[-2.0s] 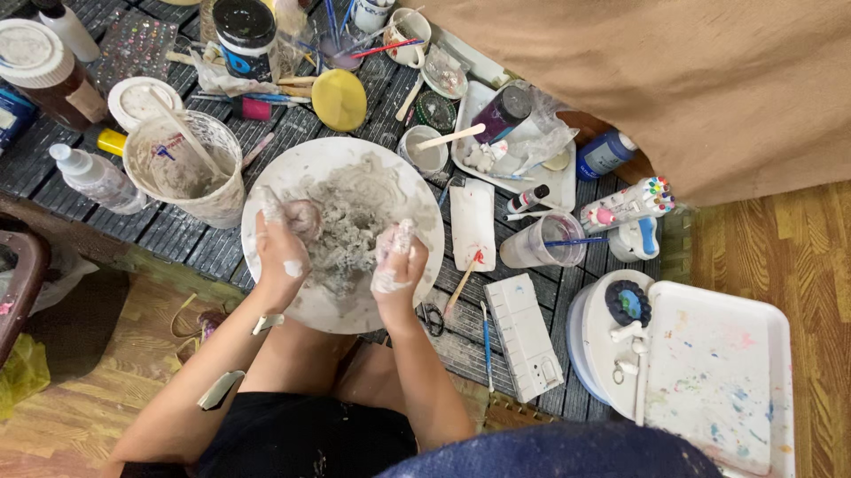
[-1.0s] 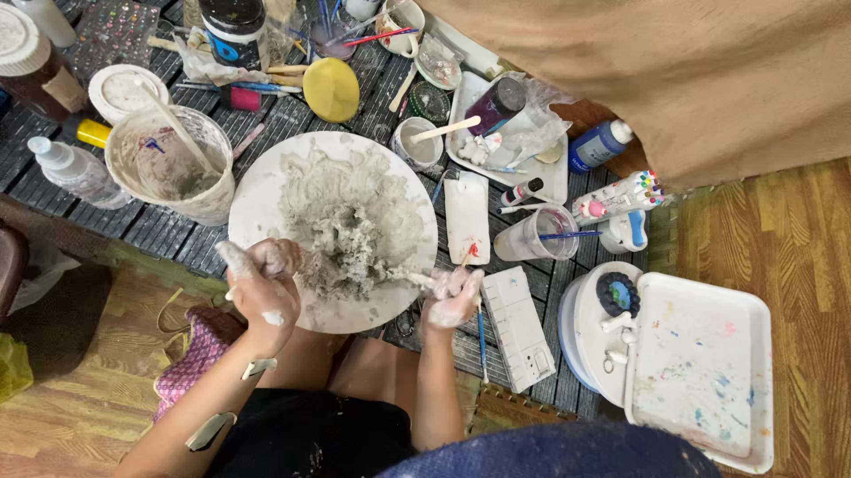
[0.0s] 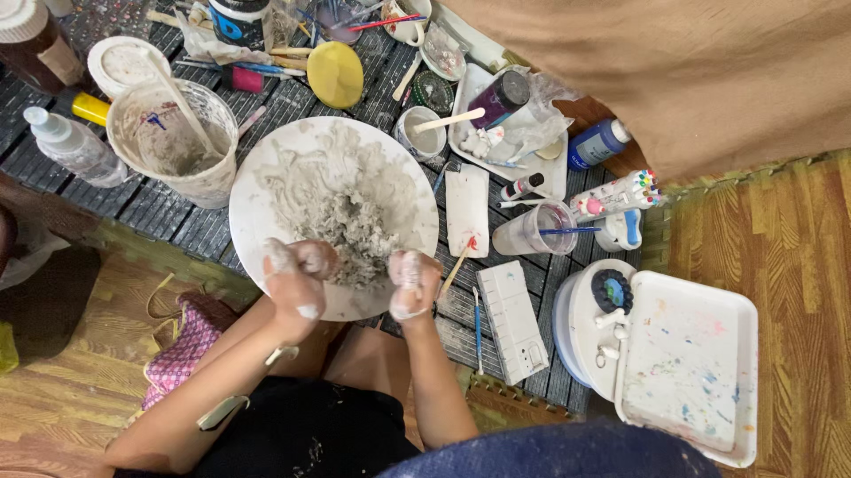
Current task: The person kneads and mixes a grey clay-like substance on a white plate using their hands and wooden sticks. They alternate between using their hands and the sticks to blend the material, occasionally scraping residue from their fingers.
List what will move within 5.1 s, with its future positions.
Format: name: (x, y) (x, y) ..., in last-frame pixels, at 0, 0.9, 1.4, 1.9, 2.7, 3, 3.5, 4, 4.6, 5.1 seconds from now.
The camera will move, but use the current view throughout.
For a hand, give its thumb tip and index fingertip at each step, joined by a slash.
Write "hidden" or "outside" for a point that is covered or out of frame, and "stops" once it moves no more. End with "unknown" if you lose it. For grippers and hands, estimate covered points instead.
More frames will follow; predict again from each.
blue-handled sculpting tool: (237, 292) (258, 285) hidden hidden hidden hidden hidden (348, 119) (337, 108) (321, 125)
wooden sculpting spatula: (394, 252) (428, 259) (412, 269) (409, 267) (414, 263) (410, 264) (407, 271) (410, 269) (412, 270) (423, 272)
left hand: (267, 242)/(301, 276) (230, 252)/(273, 287) (323, 198)/(324, 239) (372, 211)/(381, 211) (365, 203)/(377, 203) (349, 183)/(369, 187) (301, 108)/(320, 172) (386, 123)/(360, 99) (341, 101)/(336, 82) (339, 262)/(352, 239)
right hand: (409, 268)/(396, 276) (487, 248)/(469, 268) (469, 268)/(448, 288) (462, 264)/(439, 286) (469, 270)/(444, 290) (465, 268)/(440, 287) (458, 274)/(436, 292) (466, 274)/(442, 293) (462, 274)/(439, 294) (478, 291)/(449, 294)

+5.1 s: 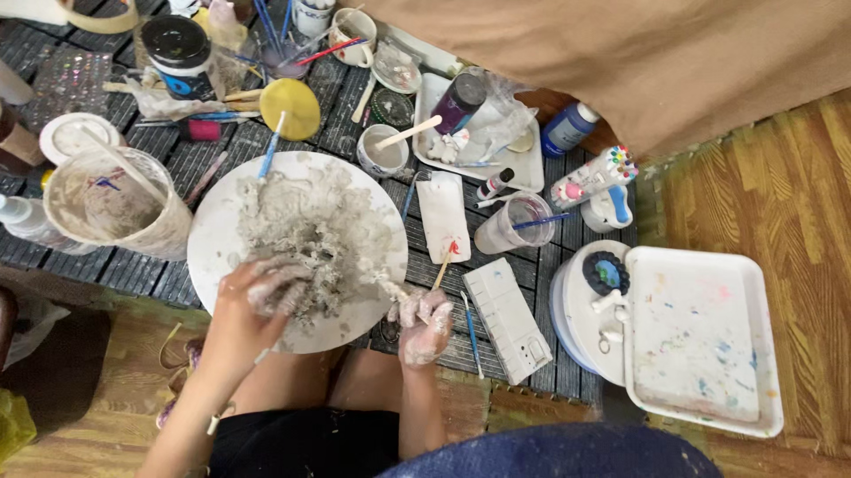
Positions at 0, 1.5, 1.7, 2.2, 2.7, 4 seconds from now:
wooden sculpting spatula: (395, 292) (242, 245) (249, 248) (217, 271) stops
left hand: (297, 296)/(305, 271) (225, 284)/(201, 262) (235, 286)/(210, 253) (298, 291)/(296, 290) (323, 285)/(329, 254) (299, 290)/(300, 268)
right hand: (452, 304)/(424, 311) (409, 233)/(402, 246) (415, 221)/(406, 253) (358, 260)/(373, 262) (365, 268)/(350, 250) (380, 275)/(373, 264)

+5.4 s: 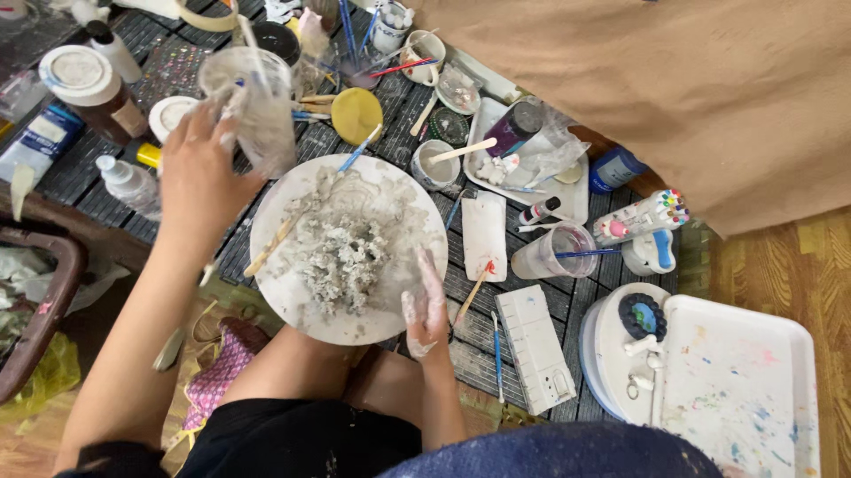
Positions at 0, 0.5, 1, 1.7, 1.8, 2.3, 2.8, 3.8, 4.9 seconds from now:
large clay-smeared plastic cup: (253, 109) (239, 112) (226, 111) stops
wooden sculpting spatula: (275, 242) (275, 242) (275, 242) (255, 234) (256, 238) (310, 277) (315, 280) (301, 279) (290, 281)
wooden popsicle stick: (463, 150) (463, 150) (458, 148) (422, 265) (408, 279) (355, 289) (370, 272) (366, 287) (346, 305)
left hand: (260, 165)/(239, 113) (257, 167)/(232, 115) (262, 278)/(252, 243) (239, 277)/(235, 248) (238, 284)/(236, 251) (301, 316)/(295, 277) (298, 324)/(295, 293) (284, 321)/(286, 310) (282, 309)/(287, 273)
right hand: (406, 294)/(421, 257) (458, 235)/(470, 214) (473, 140)/(465, 136) (434, 280)/(442, 277) (427, 294)/(431, 285) (374, 321)/(371, 306) (390, 297)/(387, 279) (380, 305)/(377, 292) (356, 320)/(358, 312)

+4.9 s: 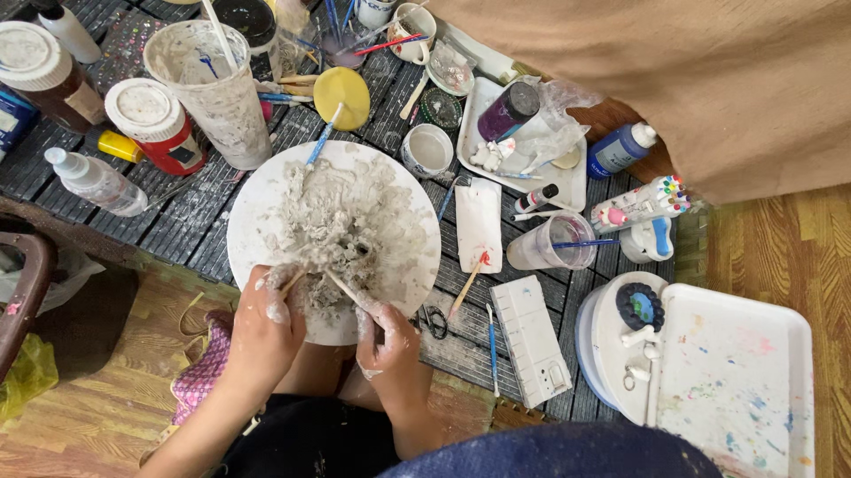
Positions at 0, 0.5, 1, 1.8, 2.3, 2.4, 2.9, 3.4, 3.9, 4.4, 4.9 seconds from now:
wooden sculpting spatula: (295, 276) (289, 270) (279, 250) (330, 252) (330, 259) (316, 247) (271, 241) (326, 268) (334, 278) (343, 276) (326, 267)
wooden popsicle stick: (352, 295) (386, 267) (380, 279) (363, 290) (405, 268) (402, 276) (390, 288) (378, 300) (423, 274) (396, 291) (363, 308)
left hand: (287, 302)/(291, 265) (272, 290)/(252, 272) (272, 280)/(254, 256) (308, 292)/(307, 278) (304, 299)/(306, 279) (290, 297)/(289, 272) (261, 284)/(252, 260) (300, 305)/(293, 278) (306, 318)/(293, 293) (309, 319)/(305, 293) (296, 315)/(286, 289)
right hand: (364, 310)/(366, 302) (393, 283)/(393, 279) (395, 295)/(389, 287) (382, 311)/(378, 296) (413, 285)/(417, 267) (412, 293)/(414, 274) (410, 310)/(405, 292) (393, 316)/(392, 307) (426, 296)/(427, 287) (407, 309)/(405, 307) (389, 323)/(386, 328)

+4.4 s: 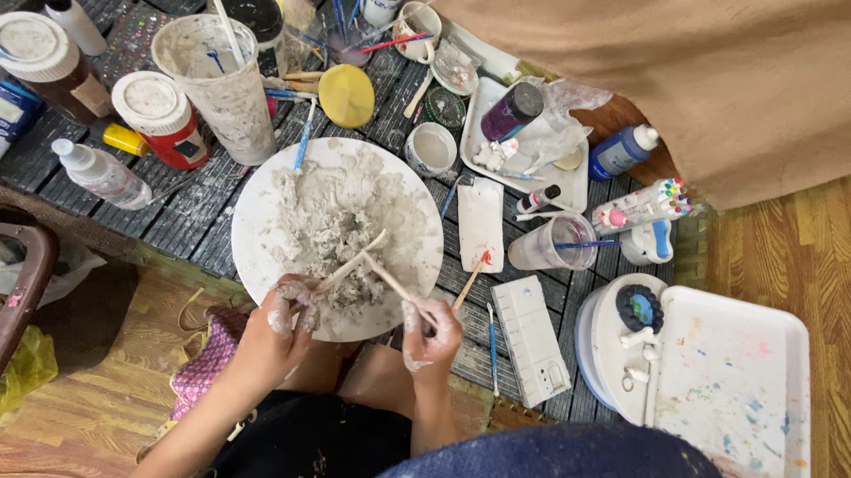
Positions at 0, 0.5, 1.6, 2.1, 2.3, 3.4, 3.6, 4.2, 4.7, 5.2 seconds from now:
wooden sculpting spatula: (343, 270) (326, 261) (333, 259) (331, 262) (326, 263) (320, 257) (329, 263) (316, 255) (314, 261) (325, 274)
wooden popsicle stick: (396, 285) (363, 302) (405, 263) (382, 282) (403, 272) (384, 290) (394, 276) (352, 291) (412, 275) (421, 271)
left hand: (310, 312)/(306, 287) (297, 308)/(286, 282) (292, 304)/(290, 296) (296, 308)/(301, 301) (303, 298)/(301, 295) (305, 289)/(283, 296) (307, 296)/(282, 300) (291, 293)/(287, 292) (289, 297)/(285, 288) (295, 305)/(288, 303)
right hand: (407, 303)/(405, 301) (389, 317)/(386, 321) (417, 293)/(411, 286) (400, 307)/(397, 296) (413, 296)/(411, 285) (399, 306)/(399, 297) (405, 299)/(406, 291) (376, 312)/(375, 310) (416, 291)/(416, 283) (424, 290)/(426, 283)

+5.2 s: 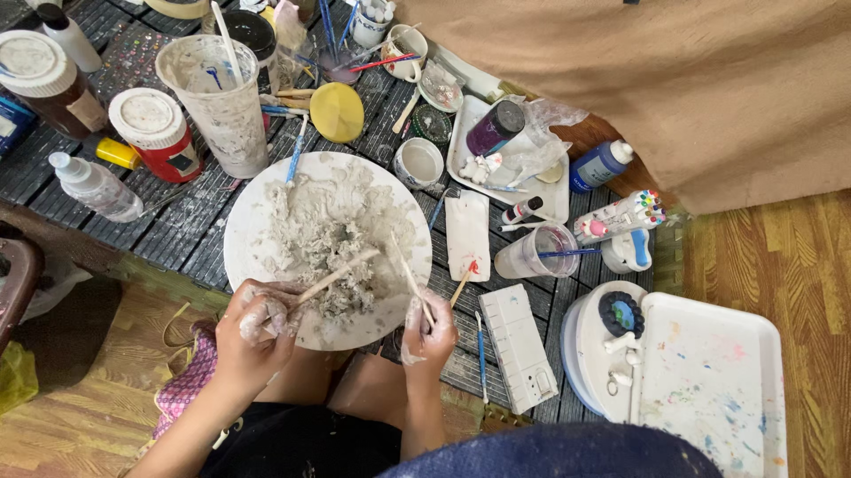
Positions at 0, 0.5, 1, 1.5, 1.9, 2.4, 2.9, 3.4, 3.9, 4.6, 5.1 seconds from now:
wooden sculpting spatula: (326, 280) (314, 277) (188, 230) (214, 225) (245, 232) stops
wooden popsicle stick: (412, 283) (393, 279) (380, 289) (417, 313) (383, 344) (358, 319) (382, 297) (393, 272) (416, 301) (395, 313) (370, 301)
left hand: (290, 314)/(284, 312) (287, 311)/(279, 314) (210, 264)/(187, 285) (226, 253)/(209, 253) (245, 258)/(224, 234) (253, 266)/(240, 239) (271, 279)/(250, 255) (272, 278)/(251, 254) (271, 282)/(243, 262) (285, 305)/(254, 259) (285, 307)/(257, 264)
right hand: (416, 302)/(417, 295) (400, 301)/(399, 296) (398, 307)/(394, 299) (432, 330)/(433, 318) (400, 355)/(399, 347) (373, 325)/(370, 317) (397, 304)/(397, 305) (406, 277)/(410, 272) (438, 318)/(440, 317) (397, 326)/(391, 324) (345, 319)/(353, 320)

